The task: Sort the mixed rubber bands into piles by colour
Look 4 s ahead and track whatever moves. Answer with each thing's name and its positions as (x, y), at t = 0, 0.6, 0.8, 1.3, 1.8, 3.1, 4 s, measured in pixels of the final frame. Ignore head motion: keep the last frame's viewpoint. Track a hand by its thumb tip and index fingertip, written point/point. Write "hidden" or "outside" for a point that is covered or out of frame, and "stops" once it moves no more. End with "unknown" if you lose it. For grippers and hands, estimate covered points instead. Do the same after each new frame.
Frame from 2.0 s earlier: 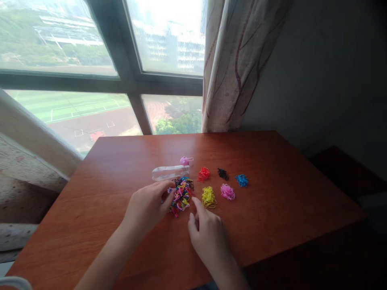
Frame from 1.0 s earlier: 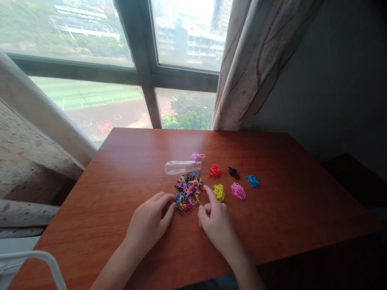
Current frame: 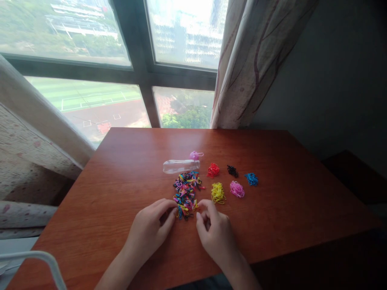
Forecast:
black rubber band: hidden (191, 214) (191, 214) (233, 182) (235, 170) hidden hidden
right hand: (200, 216)/(196, 210) (197, 218)/(192, 220) (197, 218)/(193, 222) (235, 185)/(233, 187) (238, 172)/(237, 173) (207, 213)/(201, 215) unknown

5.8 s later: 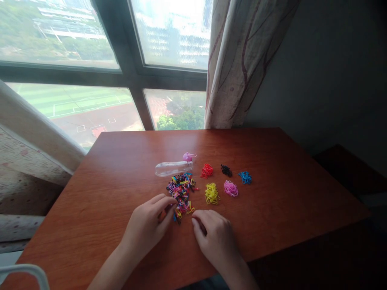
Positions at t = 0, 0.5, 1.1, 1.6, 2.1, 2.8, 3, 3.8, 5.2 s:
black rubber band: (179, 221) (180, 222) (226, 196) (229, 170) hidden hidden hidden hidden hidden
left hand: (173, 207)/(177, 206) (168, 217)/(172, 217) (168, 218)/(172, 217) (168, 218)/(172, 217) (169, 217)/(172, 219) (169, 218)/(173, 217) (172, 219)/(177, 217) (182, 216)/(187, 218) (175, 208)/(177, 209)
right hand: (198, 220)/(193, 222) (186, 225)/(181, 229) (230, 200)/(227, 202) (233, 169)/(232, 171) (222, 187)/(219, 189) (199, 214)/(193, 213) (201, 214)/(195, 207) (200, 213)/(193, 213) (200, 220)/(194, 222)

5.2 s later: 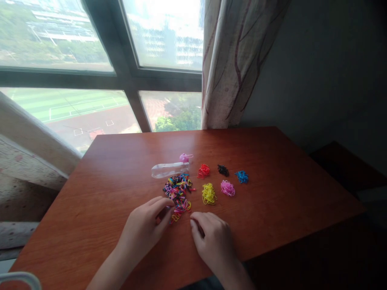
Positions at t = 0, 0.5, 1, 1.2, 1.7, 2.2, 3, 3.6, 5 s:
blue rubber band: (170, 218) (170, 218) (170, 219) (170, 222) (168, 223) (175, 216) (177, 216) (240, 183) hidden
blue rubber band: hidden hidden hidden hidden (156, 219) hidden hidden (169, 216) (169, 216)
left hand: (171, 210)/(174, 210) (163, 219)/(167, 219) (164, 220)/(167, 219) (164, 219)/(167, 219) (152, 215)/(154, 215) (165, 219)/(168, 217) (169, 220)/(173, 221) (165, 218)/(169, 217) (173, 222)/(174, 220)
right hand: (197, 220)/(191, 223) (174, 230)/(174, 230) (180, 223)/(177, 228) (178, 225)/(175, 228) (179, 224)/(176, 232) (184, 217)/(181, 223) (184, 219)/(182, 224) (242, 187)/(242, 190) (197, 217)/(193, 221)

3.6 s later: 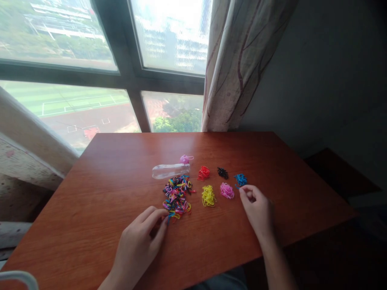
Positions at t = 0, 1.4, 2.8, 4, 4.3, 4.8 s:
red rubber band: hidden hidden (172, 219) (198, 185) (204, 168) hidden
left hand: (165, 220)/(169, 219) (172, 224)/(174, 222) (170, 223)/(171, 222) (191, 187)/(190, 191) (201, 171)/(199, 173) (183, 189)/(185, 188)
right hand: (242, 190)/(241, 193) (197, 219)/(193, 222) (194, 221)/(191, 227) (184, 227)/(179, 227) stops

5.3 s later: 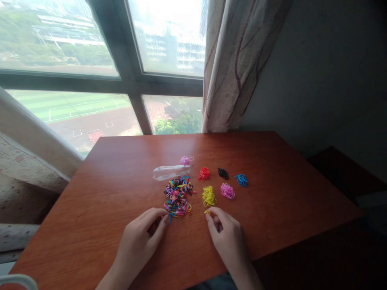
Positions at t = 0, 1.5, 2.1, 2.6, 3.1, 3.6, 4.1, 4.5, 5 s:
blue rubber band: (171, 217) (171, 217) (169, 220) (190, 214) (245, 185) hidden hidden hidden hidden
left hand: (166, 219)/(169, 220) (167, 221)/(169, 220) (162, 217)/(164, 216) (163, 219)/(167, 217) (164, 219)/(168, 217) (165, 219)/(169, 217) (169, 220)/(172, 218) (181, 215)/(184, 214) (184, 215)/(187, 218)
right hand: (210, 216)/(206, 215) (194, 223)/(189, 224) (174, 227)/(170, 229) (197, 217)/(195, 224) (248, 188)/(248, 189) (244, 192)/(243, 192) (204, 217)/(200, 220) (201, 218)/(197, 222) (201, 218)/(197, 223)

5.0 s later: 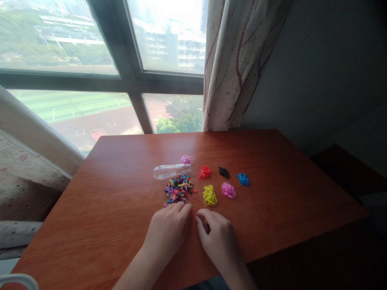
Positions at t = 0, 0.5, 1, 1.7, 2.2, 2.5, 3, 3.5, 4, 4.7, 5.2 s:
red rubber band: hidden hidden (184, 203) (205, 169) hidden hidden hidden hidden hidden hidden hidden
red rubber band: hidden hidden hidden hidden hidden hidden (188, 214) (188, 214) (189, 214) (187, 216) (208, 170)
left hand: (185, 214)/(188, 217) (175, 213)/(179, 208) (181, 209)/(182, 211) (201, 172)/(202, 175) (198, 176)/(198, 177) (178, 204)/(180, 204) (170, 219)/(174, 218) stops
right hand: (202, 217)/(198, 222) (202, 217)/(198, 221) (202, 217)/(198, 219) (202, 218)/(198, 222) (202, 219)/(197, 222) (201, 218)/(197, 222) (195, 217)/(193, 219) (196, 214)/(191, 216) (196, 215)/(191, 216) (194, 217)/(188, 219) (213, 172)/(210, 173)

